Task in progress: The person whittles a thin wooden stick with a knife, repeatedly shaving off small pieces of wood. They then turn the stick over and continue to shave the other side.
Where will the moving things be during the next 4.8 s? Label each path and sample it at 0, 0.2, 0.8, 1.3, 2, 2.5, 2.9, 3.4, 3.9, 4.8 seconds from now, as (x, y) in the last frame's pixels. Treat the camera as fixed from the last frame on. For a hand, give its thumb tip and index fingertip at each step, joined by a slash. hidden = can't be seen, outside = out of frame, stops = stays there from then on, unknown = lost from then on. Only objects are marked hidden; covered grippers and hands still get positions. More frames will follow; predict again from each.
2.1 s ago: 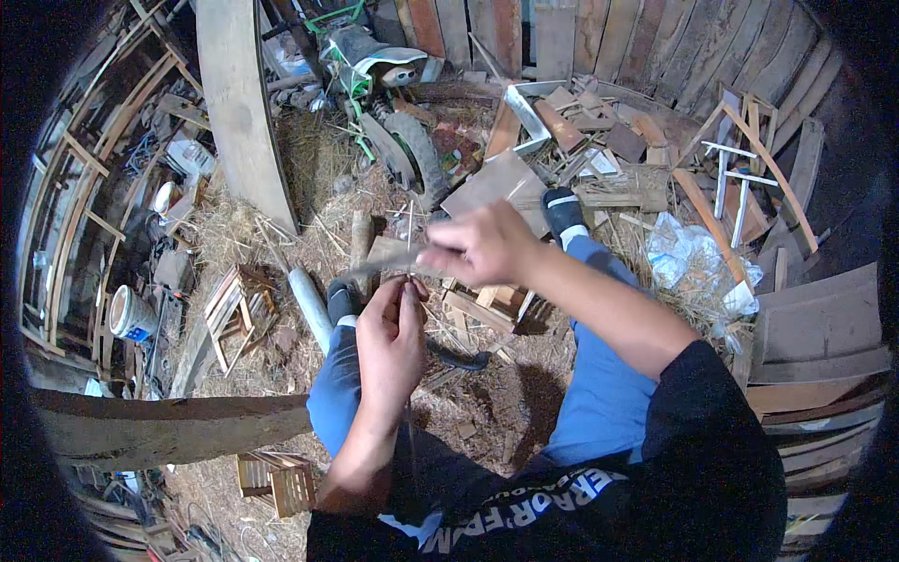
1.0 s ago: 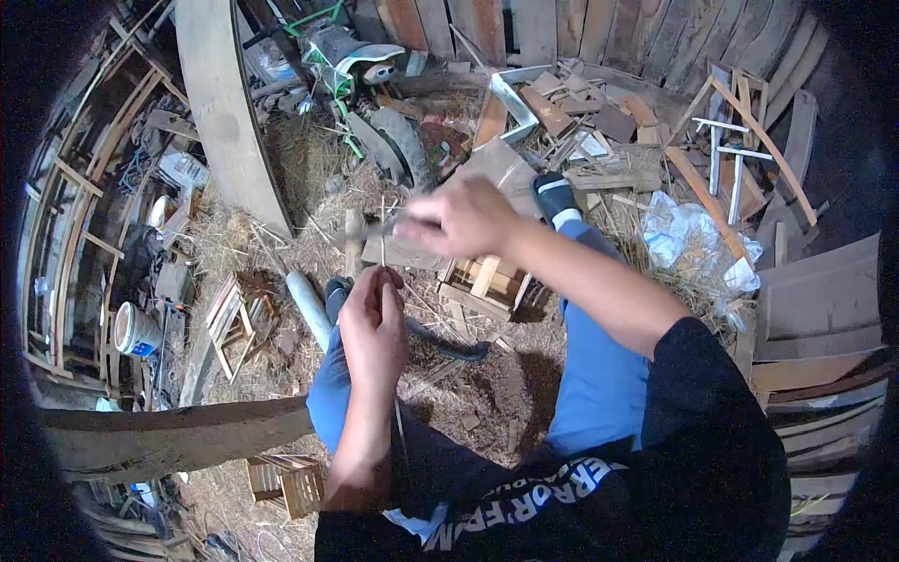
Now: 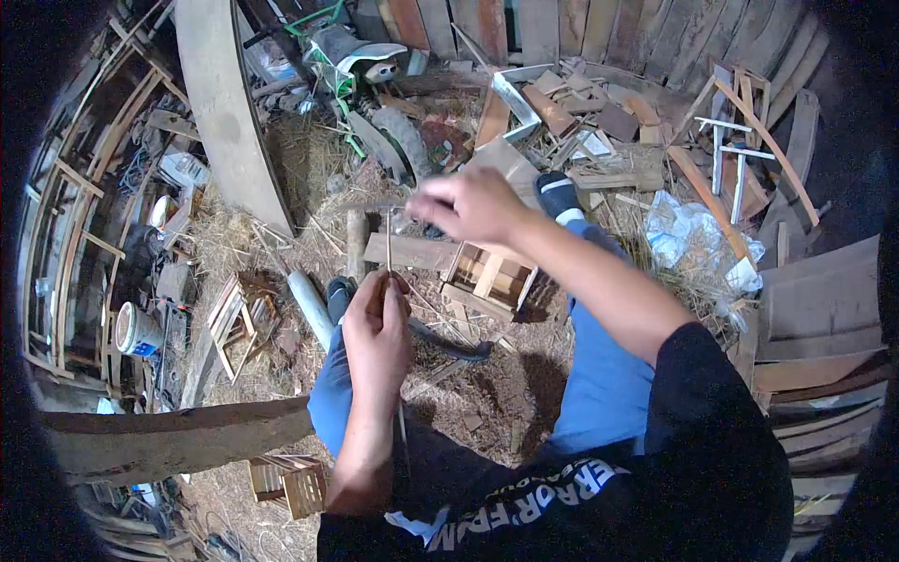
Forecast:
knife with dark handle: (402, 209) (400, 228) (385, 258) (390, 256) (391, 226) (392, 247) (394, 227) (397, 212) (391, 234) (396, 220)
right hand: (411, 212)/(438, 215) (412, 236)/(438, 231) (400, 254)/(435, 241) (406, 255)/(437, 245) (409, 229)/(436, 225) (403, 249)/(436, 236) (405, 240)/(439, 230) (414, 219)/(440, 218) (411, 243)/(438, 235) (416, 231)/(435, 227)

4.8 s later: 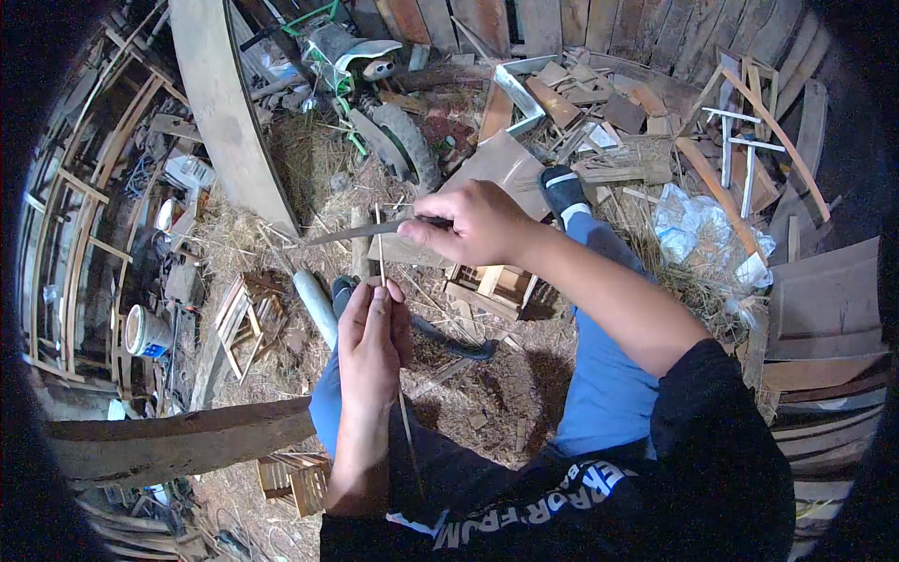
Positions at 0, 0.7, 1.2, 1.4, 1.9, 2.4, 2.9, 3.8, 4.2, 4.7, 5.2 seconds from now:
knife with dark handle: (385, 228) (385, 268) (382, 276) (379, 269) (378, 243) (382, 253) (384, 216) (384, 271) (382, 265) (392, 191) (379, 265)
left hand: (380, 293)/(390, 285) (382, 294)/(400, 298) (379, 298)/(394, 308) (374, 294)/(390, 306) (371, 291)/(388, 296) (377, 293)/(396, 306) (379, 291)/(397, 302) (377, 295)/(392, 307) (376, 296)/(394, 303) (367, 293)/(384, 304) (370, 286)/(388, 297)
right hand: (405, 239)/(426, 232) (403, 270)/(439, 250) (396, 270)/(432, 255) (397, 272)/(432, 255) (393, 253)/(432, 242) (402, 258)/(428, 240) (402, 222)/(440, 213) (402, 270)/(434, 252) (397, 268)/(435, 248) (408, 195)/(439, 200) (396, 271)/(407, 249)

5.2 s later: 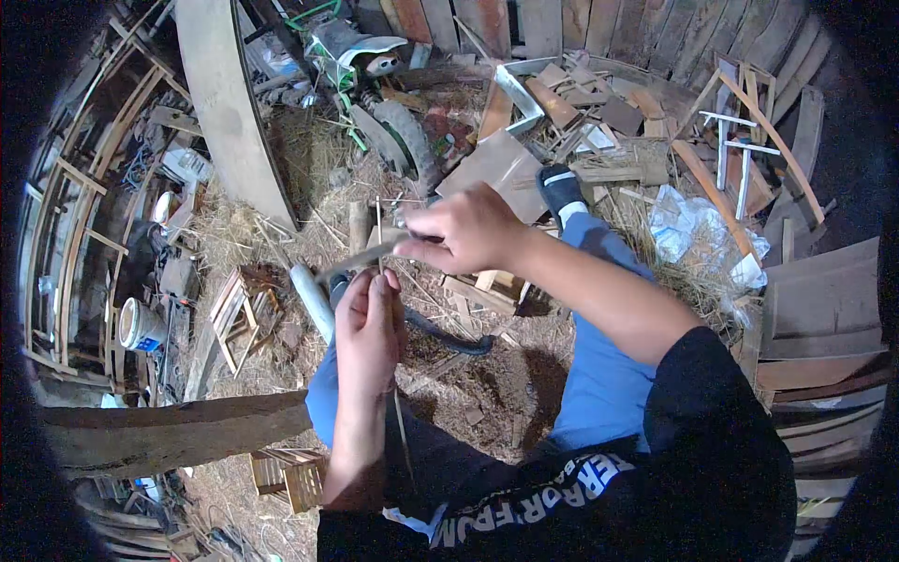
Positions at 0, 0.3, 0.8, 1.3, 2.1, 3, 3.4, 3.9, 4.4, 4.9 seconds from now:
thin wooden stick: (381, 267) (384, 269) (385, 265) (388, 267) (407, 254) (429, 260) (428, 262) (427, 261) (407, 256) (408, 261)
knife with dark handle: (385, 249) (398, 227) (399, 198) (407, 156) (419, 133) (458, 117) (460, 119) (457, 119) (411, 222) (418, 217)
left hand: (376, 269)/(394, 280) (382, 276)/(398, 285) (386, 277)/(398, 281) (390, 277)/(405, 287) (399, 269)/(418, 283) (420, 272)/(437, 301) (416, 274)/(438, 300) (417, 274)/(439, 297) (403, 268)/(427, 283) (407, 275)/(427, 289)
right hand: (402, 254)/(413, 234) (411, 234)/(452, 227) (406, 208)/(436, 208) (417, 164)/(438, 176) (422, 169)/(416, 195) (437, 178)/(432, 195) (434, 186)/(433, 202) (433, 180)/(433, 195) (435, 227)/(449, 214) (446, 221)/(460, 205)

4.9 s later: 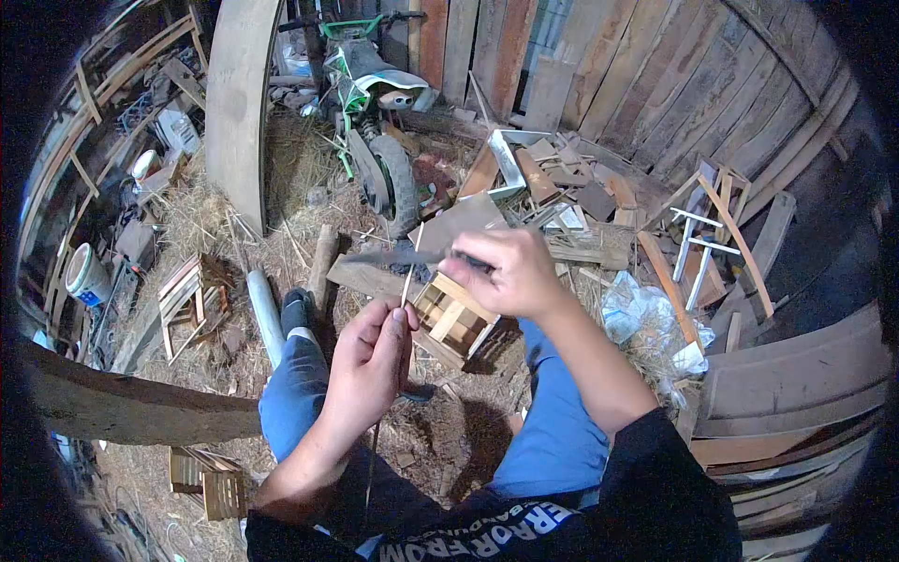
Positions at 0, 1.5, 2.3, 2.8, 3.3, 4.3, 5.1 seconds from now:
thin wooden stick: (405, 296) (392, 300) (394, 301) (386, 294) stops
knife with dark handle: (420, 259) (435, 219) (404, 279) (396, 277) (398, 280) (399, 281) (425, 234)
left hand: (402, 309)/(417, 326) (391, 311)/(403, 327) (392, 311)/(404, 320) (386, 299)/(398, 310) (391, 308)/(401, 311) (389, 311)/(400, 312) (385, 304)/(398, 318)
right hand: (445, 268)/(460, 257) (459, 236)/(472, 235) (427, 290)/(441, 280) (422, 283)/(438, 277) (421, 286)/(435, 277) (421, 289)/(440, 282) (434, 245)/(446, 248)

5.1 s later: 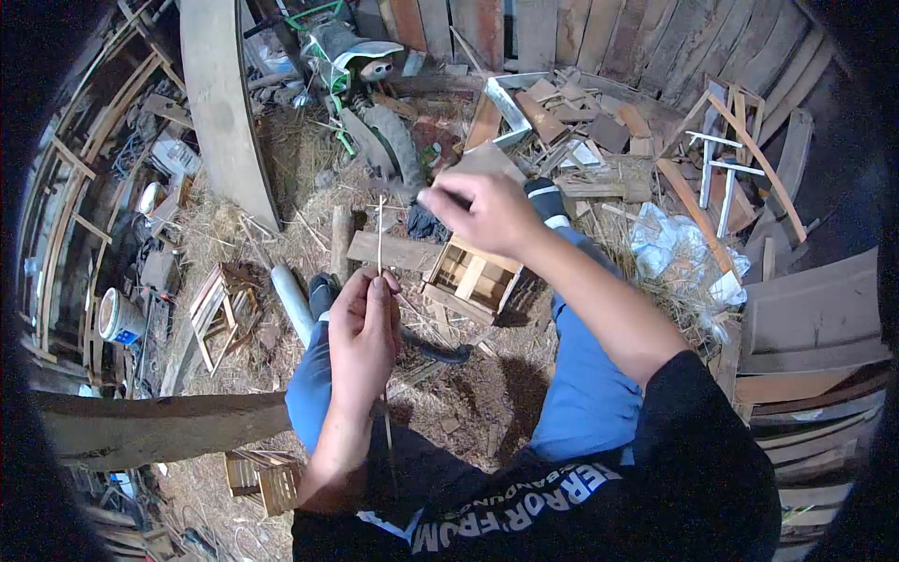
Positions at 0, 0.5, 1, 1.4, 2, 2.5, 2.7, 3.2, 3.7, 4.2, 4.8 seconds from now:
knife with dark handle: (410, 194) (388, 225) (390, 224) (388, 249) (399, 213) (388, 249) (387, 234) (383, 218) (383, 244) (387, 250) (392, 228)
right hand: (419, 203)/(437, 204) (409, 229)/(431, 223) (412, 230)/(437, 224) (407, 243)/(434, 236) (415, 221)/(432, 220) (405, 257)/(426, 248) (408, 237)/(431, 228) (404, 228)/(426, 226) (400, 244)/(421, 235) (410, 239)/(434, 234) (416, 234)/(433, 228)

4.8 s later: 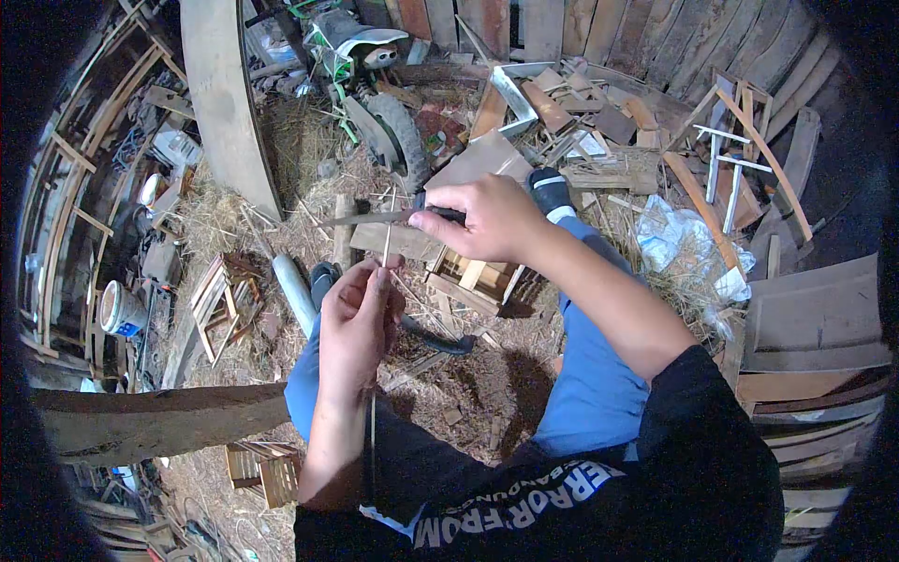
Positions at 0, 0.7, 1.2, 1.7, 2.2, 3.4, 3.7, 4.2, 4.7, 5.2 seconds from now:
thin wooden stick: (385, 260) (376, 262) (379, 263) (377, 266) (377, 265) (376, 253) (376, 261) (367, 255) stops
knife with dark handle: (396, 216) (392, 217) (396, 205) (404, 201) (387, 243) (384, 217) (383, 242) (375, 226) (376, 209) (397, 177)
left hand: (383, 267)/(400, 271) (374, 274)/(387, 278) (378, 277)/(388, 277) (371, 271)/(393, 280) (371, 266)/(388, 275) (375, 260)/(392, 271) (375, 266)/(391, 274) (367, 266)/(382, 272) (365, 273)/(377, 273) (362, 269)/(381, 280)
right hand: (421, 222)/(439, 217) (411, 224)/(435, 219) (414, 212)/(440, 210) (422, 206)/(438, 204) (407, 250)/(428, 240) (403, 225)/(418, 218) (399, 240)/(419, 231) (391, 235)/(419, 224) (391, 218)/(422, 207) (407, 191)/(430, 194)

